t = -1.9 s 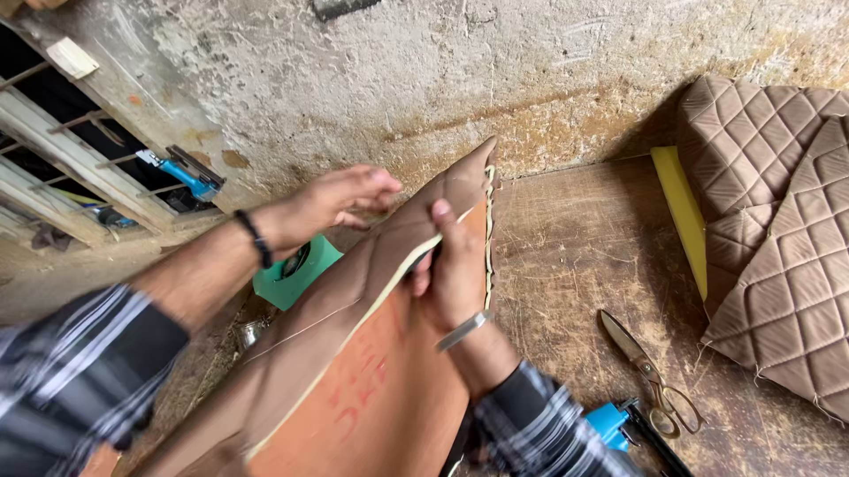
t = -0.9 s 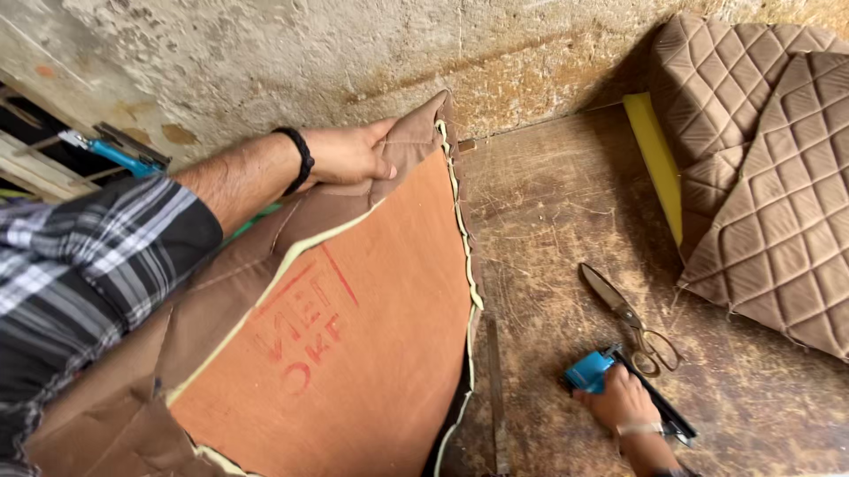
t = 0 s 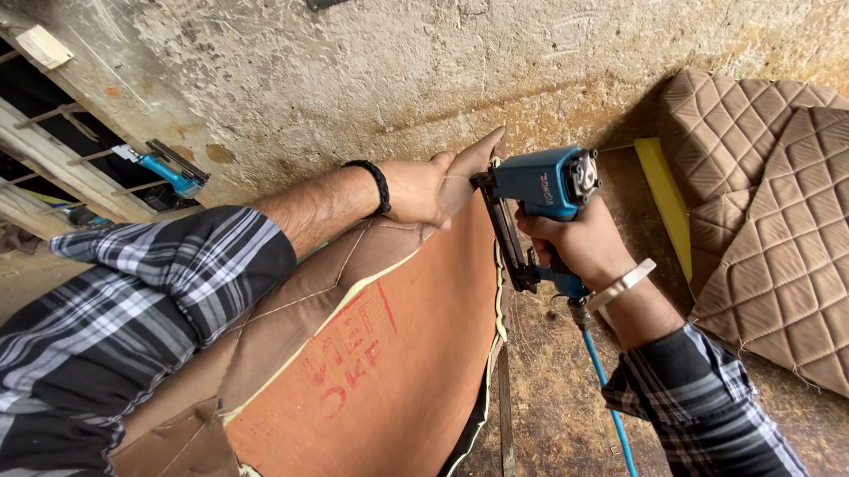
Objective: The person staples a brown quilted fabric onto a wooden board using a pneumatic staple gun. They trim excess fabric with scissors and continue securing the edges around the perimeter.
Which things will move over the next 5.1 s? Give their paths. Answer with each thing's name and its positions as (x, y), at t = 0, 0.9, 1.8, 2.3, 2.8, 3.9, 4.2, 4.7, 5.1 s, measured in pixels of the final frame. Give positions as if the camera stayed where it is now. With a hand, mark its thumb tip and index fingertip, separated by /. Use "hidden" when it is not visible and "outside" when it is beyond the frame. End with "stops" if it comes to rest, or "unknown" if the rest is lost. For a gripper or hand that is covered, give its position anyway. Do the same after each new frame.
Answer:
wooden board with brown quilted fabric: (365, 338) (351, 353) (350, 333) (349, 343) (354, 351) (353, 345) (353, 350) (345, 365) (370, 302)
blue pneumatic staple gun: (541, 205) (561, 388) (560, 402) (552, 392) (511, 268) (401, 328) (401, 300) (387, 318) (524, 338)
left hand: (446, 230)/(441, 154) (395, 216)/(413, 198) (398, 233)/(400, 186) (370, 254)/(412, 199) (370, 259)/(375, 188) (308, 263)/(330, 207) (309, 255)/(338, 203) (263, 170)/(309, 181) (342, 398)/(308, 412)
right hand: (517, 223)/(523, 219) (548, 406)/(552, 375) (375, 256)/(367, 285) (562, 424)/(565, 396) (495, 301)/(485, 279) (420, 368)/(405, 333) (414, 334)/(399, 302) (402, 365)/(389, 329) (531, 367)/(535, 325)

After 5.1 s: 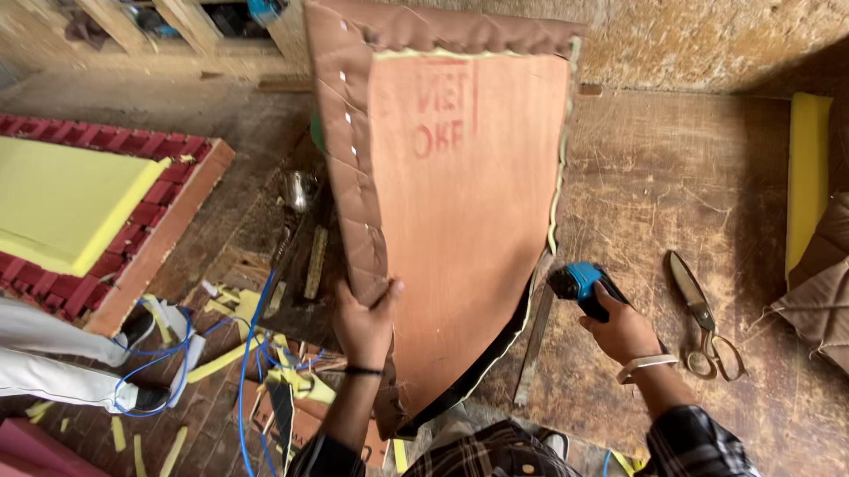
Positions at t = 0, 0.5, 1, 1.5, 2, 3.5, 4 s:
wooden board with brown quilted fabric: (451, 199) (463, 157) (297, 86) (479, 180) (470, 159) (491, 170) (500, 181)
blue pneumatic staple gun: (586, 289) (596, 327) (596, 327) (596, 327) (596, 327) (585, 326) (797, 23)
left hand: (399, 280)/(364, 283) (387, 148)/(353, 115) (517, 117)/(520, 76) (509, 70)/outside outside (639, 11)/outside outside
right hand: (583, 318)/(601, 280) (565, 222)/(609, 182) (528, 173)/(571, 139) (576, 250)/(587, 232) outside/(610, 7) (585, 347)/(604, 337) (714, 108)/(763, 53)

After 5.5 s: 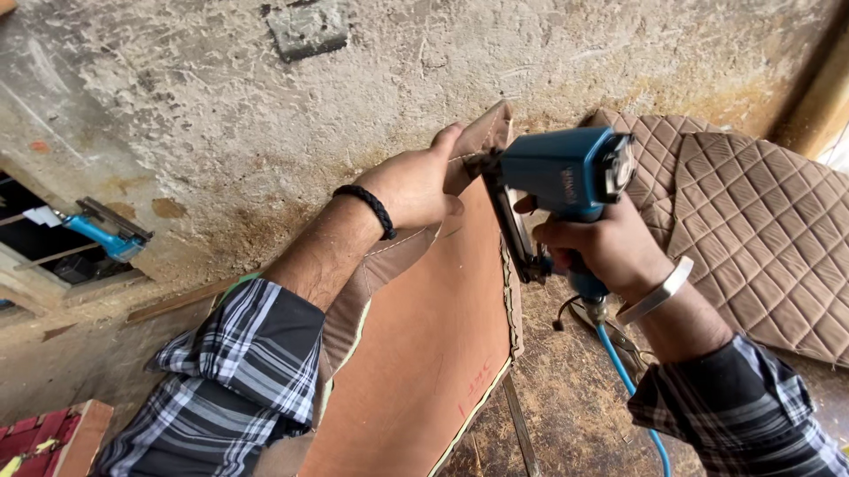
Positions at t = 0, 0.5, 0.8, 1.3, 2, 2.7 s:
wooden board with brown quilted fabric: (418, 311) (409, 317) (403, 322) (392, 321) (394, 317) (382, 303)
blue pneumatic staple gun: (560, 192) (532, 223) (493, 284) (444, 295) (449, 242) (392, 373)
left hand: (454, 213)/(448, 114) (400, 201)/(426, 151) (341, 192)/(408, 179) (399, 230)/(381, 153) (396, 258)/(368, 159) (303, 277)/(334, 230)
right hand: (536, 230)/(529, 196) (515, 259)/(507, 198) (500, 315)/(484, 243) (467, 324)/(484, 287) (475, 269)/(464, 224) (438, 389)/(444, 375)

